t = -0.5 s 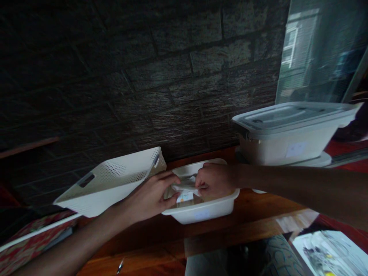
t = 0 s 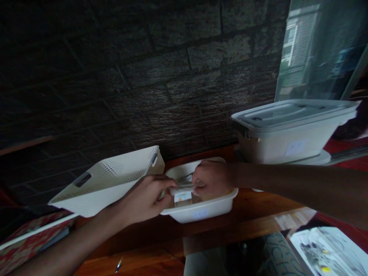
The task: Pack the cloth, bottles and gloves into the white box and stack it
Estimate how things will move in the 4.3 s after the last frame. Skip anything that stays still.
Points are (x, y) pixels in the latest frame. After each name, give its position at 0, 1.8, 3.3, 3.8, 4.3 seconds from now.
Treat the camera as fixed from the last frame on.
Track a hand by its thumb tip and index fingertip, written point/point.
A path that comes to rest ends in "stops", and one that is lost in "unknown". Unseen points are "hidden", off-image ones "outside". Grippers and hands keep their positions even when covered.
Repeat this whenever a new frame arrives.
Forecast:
thin white gloves: (185, 186) (197, 185) (191, 185) (201, 188) (202, 187)
left hand: (168, 191)/(178, 190) (181, 173)/(184, 179) (184, 182)/(187, 186) (194, 184)/(195, 186) (193, 185)/(199, 174)
right hand: (194, 191)/(197, 188) (209, 153)/(207, 161) (194, 187)/(190, 184) (198, 186)/(197, 185) (200, 181)/(195, 175)

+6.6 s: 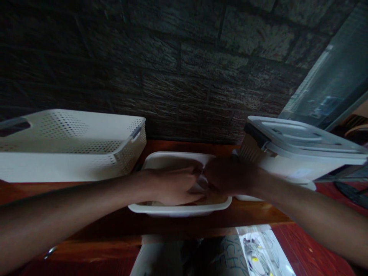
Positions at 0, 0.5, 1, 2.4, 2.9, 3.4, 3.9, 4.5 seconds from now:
white plastic box: (181, 192) (181, 192) (181, 192) (185, 188) (185, 189) (185, 187) (184, 196) (188, 213)
thin white gloves: (200, 182) (185, 181) stops
left hand: (205, 196)/(203, 188) (171, 184)/(162, 188) (159, 167)/(159, 173) (143, 182)/(148, 161) (138, 187)/(146, 164) (139, 187)/(146, 163) (141, 182)/(144, 160) (233, 140)/(234, 137)
right hand: (215, 182)/(215, 187) (206, 198)/(209, 197) (204, 171)/(205, 177) (225, 184)/(226, 164) (229, 187)/(224, 167) (228, 186)/(222, 167) (230, 190)/(226, 171) (358, 219)/(349, 192)

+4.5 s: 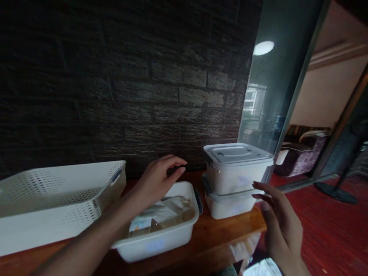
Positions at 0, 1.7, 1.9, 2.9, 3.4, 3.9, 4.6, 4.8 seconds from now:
white plastic box: (159, 226) (159, 226) (159, 226) (159, 226) (159, 226) (159, 226) (159, 226) (139, 243)
box lid with grey handle: (237, 151) (196, 142) (184, 135) (163, 126) (163, 184) (163, 196) (169, 207) (170, 207)
left hand: (184, 169)/(188, 166) (137, 147)/(139, 142) (120, 138)/(114, 130) (99, 145)/(96, 120) (123, 194)/(130, 183) (124, 204)/(129, 200) (124, 220)/(127, 214) (119, 224)/(121, 208)
right hand: (262, 202)/(258, 186) (252, 162)/(259, 142) (238, 157)/(247, 134) (198, 134)/(204, 111) (193, 180)/(189, 167) (193, 190)/(188, 185) (194, 200)/(192, 196) (195, 208)/(194, 190)

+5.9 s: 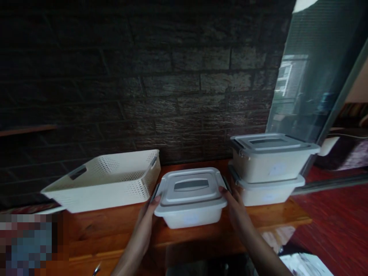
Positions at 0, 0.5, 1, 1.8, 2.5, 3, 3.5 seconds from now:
white plastic box: (191, 212) (189, 207) (190, 203) (189, 207) (177, 221) (340, 70) (344, 113)
box lid with grey handle: (191, 186) (192, 188) (193, 191) (191, 186) (175, 163) (273, 43) (293, 88)
right hand: (223, 187)/(222, 176) (221, 191)/(226, 176) (223, 194)/(227, 178) (221, 191)/(224, 174) (213, 180)/(215, 147) outside/(315, 57) (352, 83)/(325, 94)

